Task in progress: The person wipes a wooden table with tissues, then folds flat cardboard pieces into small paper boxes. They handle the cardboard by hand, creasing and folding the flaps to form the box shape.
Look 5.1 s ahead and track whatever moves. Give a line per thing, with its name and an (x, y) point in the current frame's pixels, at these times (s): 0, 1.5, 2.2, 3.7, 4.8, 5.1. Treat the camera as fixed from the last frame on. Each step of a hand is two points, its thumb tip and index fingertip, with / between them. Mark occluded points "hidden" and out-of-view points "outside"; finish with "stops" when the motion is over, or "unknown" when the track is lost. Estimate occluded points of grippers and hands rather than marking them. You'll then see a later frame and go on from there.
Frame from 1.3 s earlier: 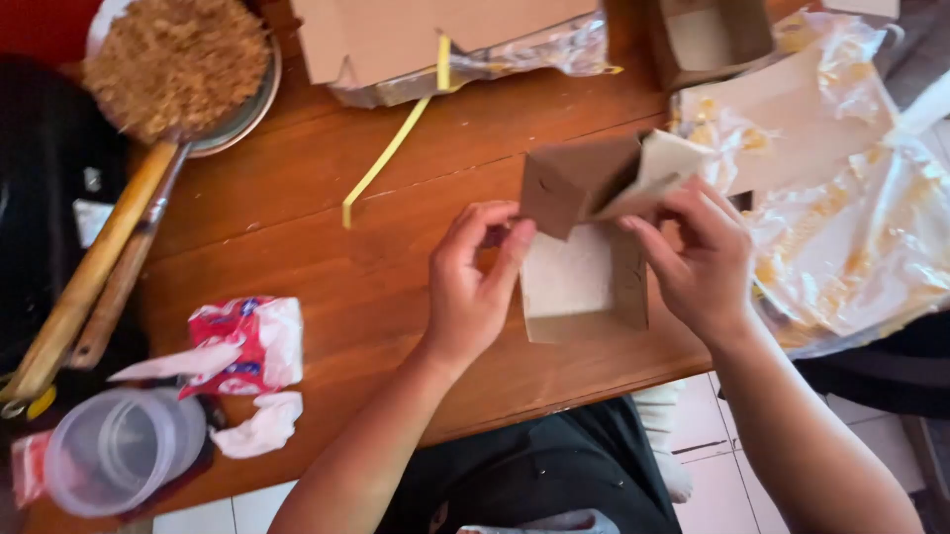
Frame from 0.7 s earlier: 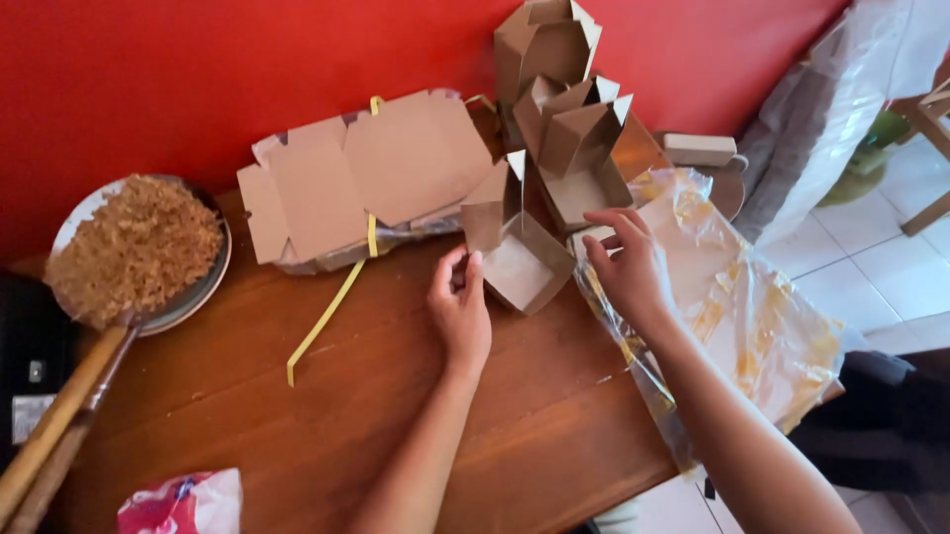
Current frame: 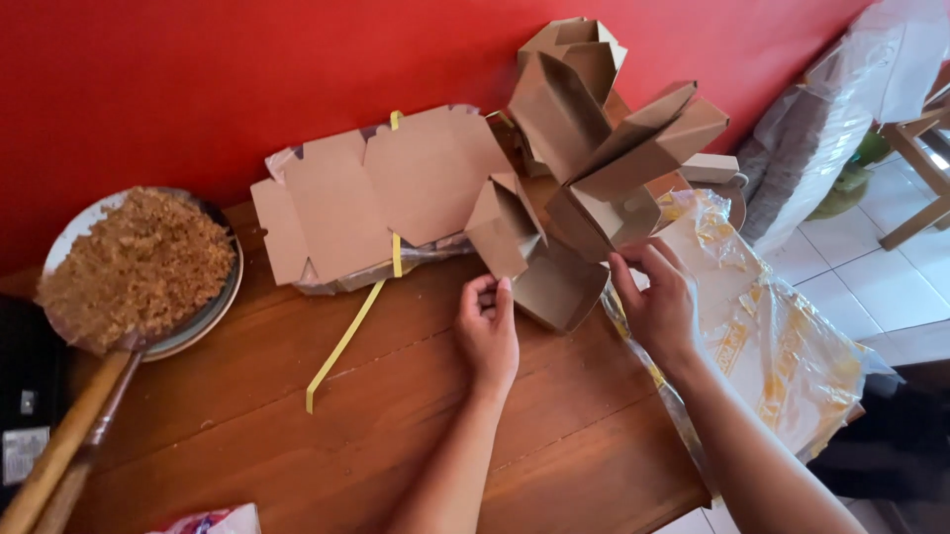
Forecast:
folded brown paper box: (534, 264) (608, 175) (591, 161) (588, 183) stops
nested brown paper boxes: (612, 160) (596, 123) (589, 110) (584, 123) stops
left hand: (504, 283)/(496, 280) (577, 179)/(566, 154) (560, 189)/(553, 150) (603, 257)/(557, 215) (417, 400)/(367, 357) (415, 403)/(360, 361)
right hand: (609, 254)/(614, 259) (658, 173)/(656, 156) (624, 196)/(637, 154) (634, 207)/(637, 180) (420, 386)/(403, 339) (423, 386)/(403, 337)

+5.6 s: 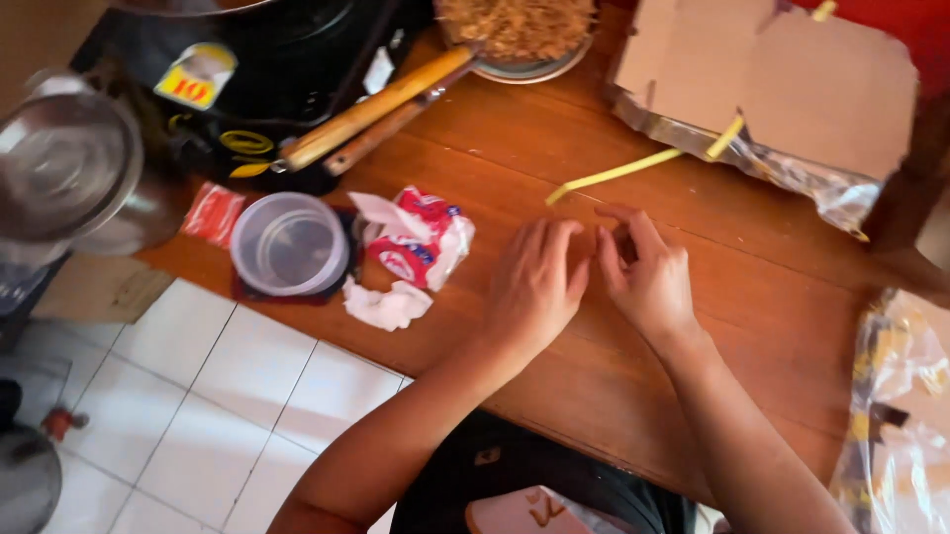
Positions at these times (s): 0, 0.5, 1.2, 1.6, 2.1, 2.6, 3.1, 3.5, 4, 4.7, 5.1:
white tissue sheet: (390, 217) (406, 196) (478, 173) (557, 181) (519, 260) (493, 260) (462, 327) (383, 307) (291, 242) (329, 218) (477, 247)
left hand: (583, 263)/(581, 231) (452, 304)/(441, 270) (344, 242)/(358, 207) (483, 295)/(443, 264) (490, 301)/(450, 297) (468, 321)/(471, 271) (375, 327)/(414, 319) (306, 326)/(287, 297) (215, 326)/(211, 316) (209, 303)/(218, 275) (432, 258)/(438, 238)
right hand: (600, 232)/(595, 215) (431, 172)/(429, 169) (519, 132)/(515, 132) (603, 99)/(592, 127) (564, 233)/(542, 235) (493, 275)/(496, 206) (473, 281)/(449, 286) (359, 307)/(331, 266) (312, 257)/(289, 254) (319, 214)/(317, 189) (504, 249)/(491, 250)

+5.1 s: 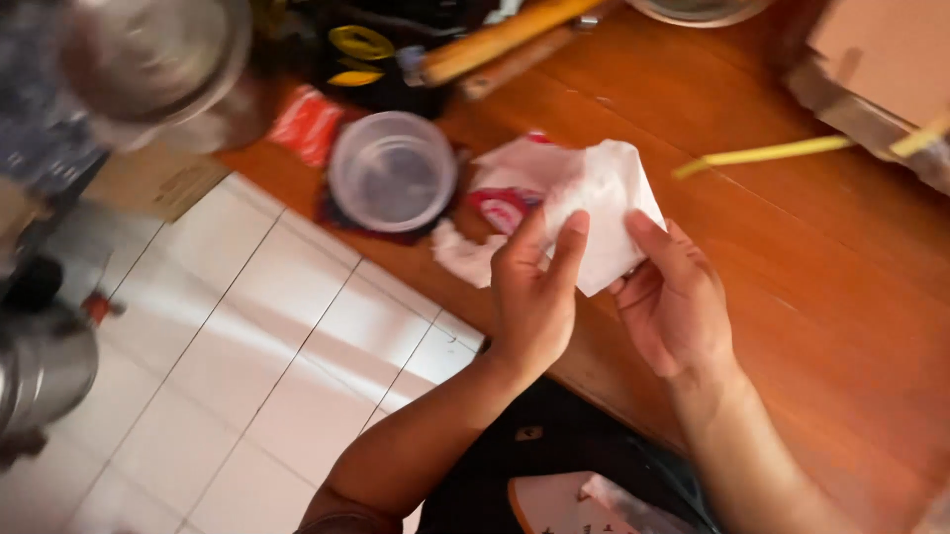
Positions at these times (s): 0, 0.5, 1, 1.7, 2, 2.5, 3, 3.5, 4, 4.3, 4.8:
white tissue sheet: (601, 212) (739, 295) (736, 283) outside (884, 277) (785, 256) (805, 231) (784, 151) (714, 142) (746, 115) (699, 228)
crumpled white tissue: (465, 255) (465, 255) (540, 279) hidden hidden hidden hidden hidden hidden hidden hidden
yellow plastic strap: (763, 153) (763, 153) (763, 153) (763, 153) (763, 153) (771, 156) (835, 125) (823, 129) (824, 120) stops
left hand: (581, 220)/(590, 197) (693, 333)/(728, 297) (569, 294)/(548, 264) (776, 327)/(798, 309) (746, 283)/(774, 259) (731, 199)/(750, 179) (827, 120)/(857, 107) (789, 126)/(805, 120) (791, 111)/(812, 98) (788, 117)/(804, 107) (786, 123)/(804, 109)
right hand: (640, 220)/(622, 218) (777, 275)/(772, 264) (778, 274)/(773, 280) outside (810, 289)/(832, 267) (758, 281)/(760, 256) (805, 241)/(776, 224) (750, 175)/(737, 142) (665, 183)/(651, 179) (725, 154)/(715, 130) (667, 259)/(647, 243)

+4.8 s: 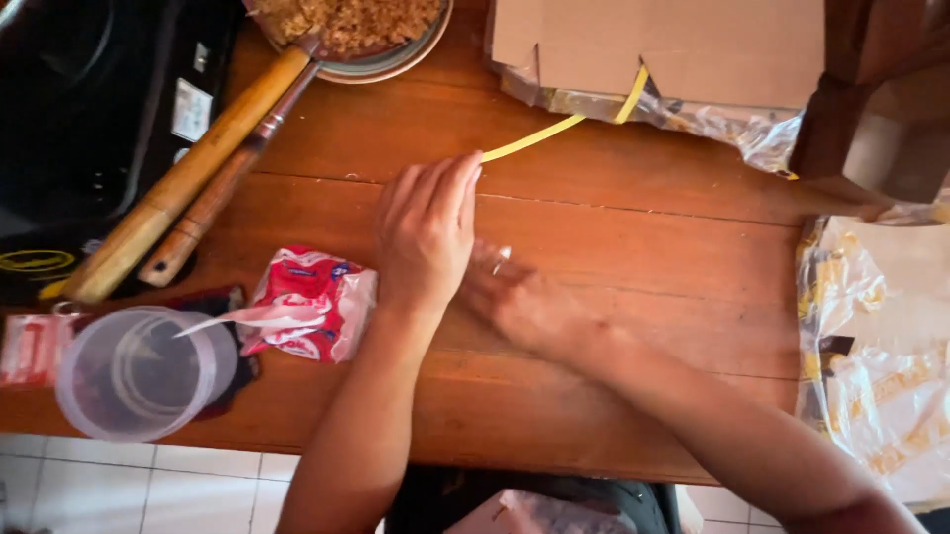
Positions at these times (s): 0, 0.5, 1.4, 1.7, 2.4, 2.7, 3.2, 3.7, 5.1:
white tissue sheet: (493, 258) (521, 192) (796, 139) (682, 283) (766, 238) (717, 429) (615, 403) (725, 440) (560, 177)
left hand: (475, 171)/(481, 154) (486, 170)/(492, 154) (519, 194)/(533, 180) (535, 206)/(549, 193) (569, 232)/(570, 218) (606, 250)/(606, 227) (617, 275)/(620, 252) (611, 273)/(613, 250) (455, 383)/(456, 323)
right hand: (475, 303)/(455, 292) (472, 209)/(458, 181) (783, 190)/(777, 132) (676, 327)/(668, 282) (771, 308)/(765, 242) (716, 486)/(697, 425) (605, 436)/(591, 400) (729, 492)/(717, 446) (597, 229)/(540, 174)

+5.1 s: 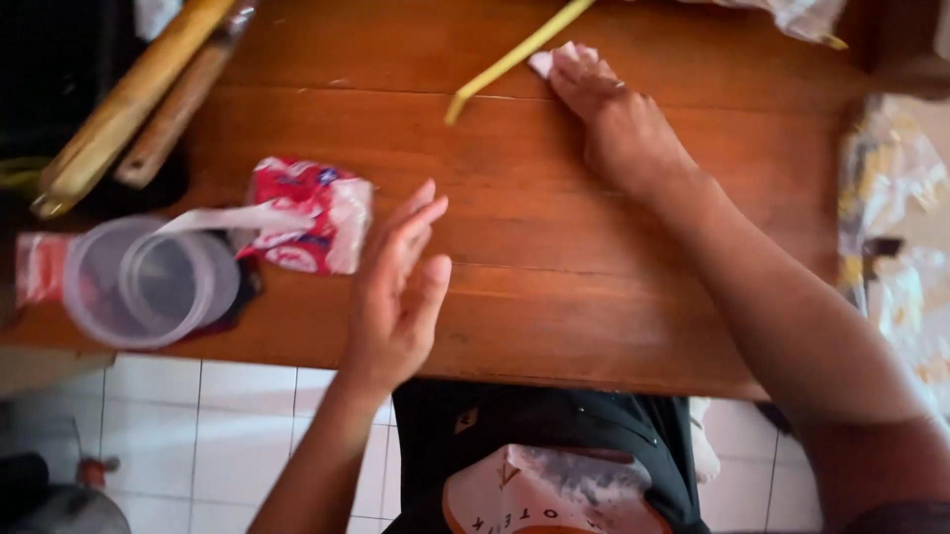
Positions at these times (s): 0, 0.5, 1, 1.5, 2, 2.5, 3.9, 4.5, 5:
white tissue sheet: (564, 61) (389, 198) (421, 286) (449, 344) (473, 246) (472, 278) (464, 250) (392, 287) (375, 300)
left hand: (441, 262)/(442, 206) (317, 314)/(347, 265) (311, 307)/(360, 259) (340, 287)/(396, 227) (495, 272)/(460, 214) (471, 279)/(466, 248) (444, 259)/(448, 236) (386, 305)/(381, 273) (364, 318)/(351, 290)
right hand: (609, 122)/(542, 60) (408, 206)/(390, 204) (442, 270)/(412, 260) (505, 361)/(418, 350) (517, 255)/(497, 217) (494, 277)/(464, 230) (474, 253)/(469, 225) (393, 314)/(373, 269) (382, 305)/(376, 281)

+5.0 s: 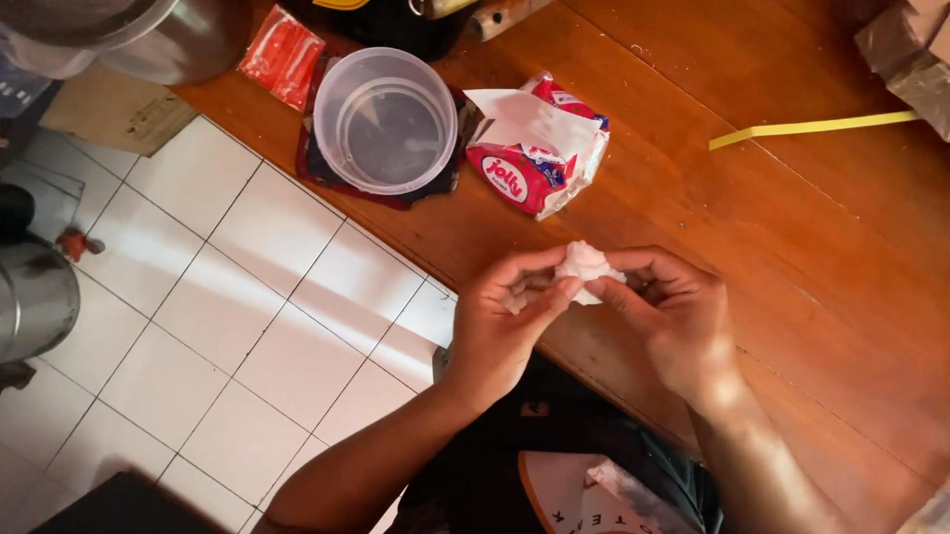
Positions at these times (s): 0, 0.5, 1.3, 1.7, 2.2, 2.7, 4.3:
white tissue sheet: (588, 271) (598, 267) (362, 146) (397, 125) (534, 286) (637, 309) (788, 154)
left hand: (579, 284)/(567, 249) (580, 289)/(571, 257) (413, 270)/(422, 251) (374, 248)/(390, 234) (443, 268)/(438, 245) (597, 266)/(598, 249) (615, 298)/(614, 252)
right hand: (588, 279)/(593, 254) (595, 288)/(597, 228) (404, 139)/(384, 142) (401, 122)/(384, 98) (541, 279)/(498, 249) (653, 300)/(638, 285) (759, 176)/(746, 174)

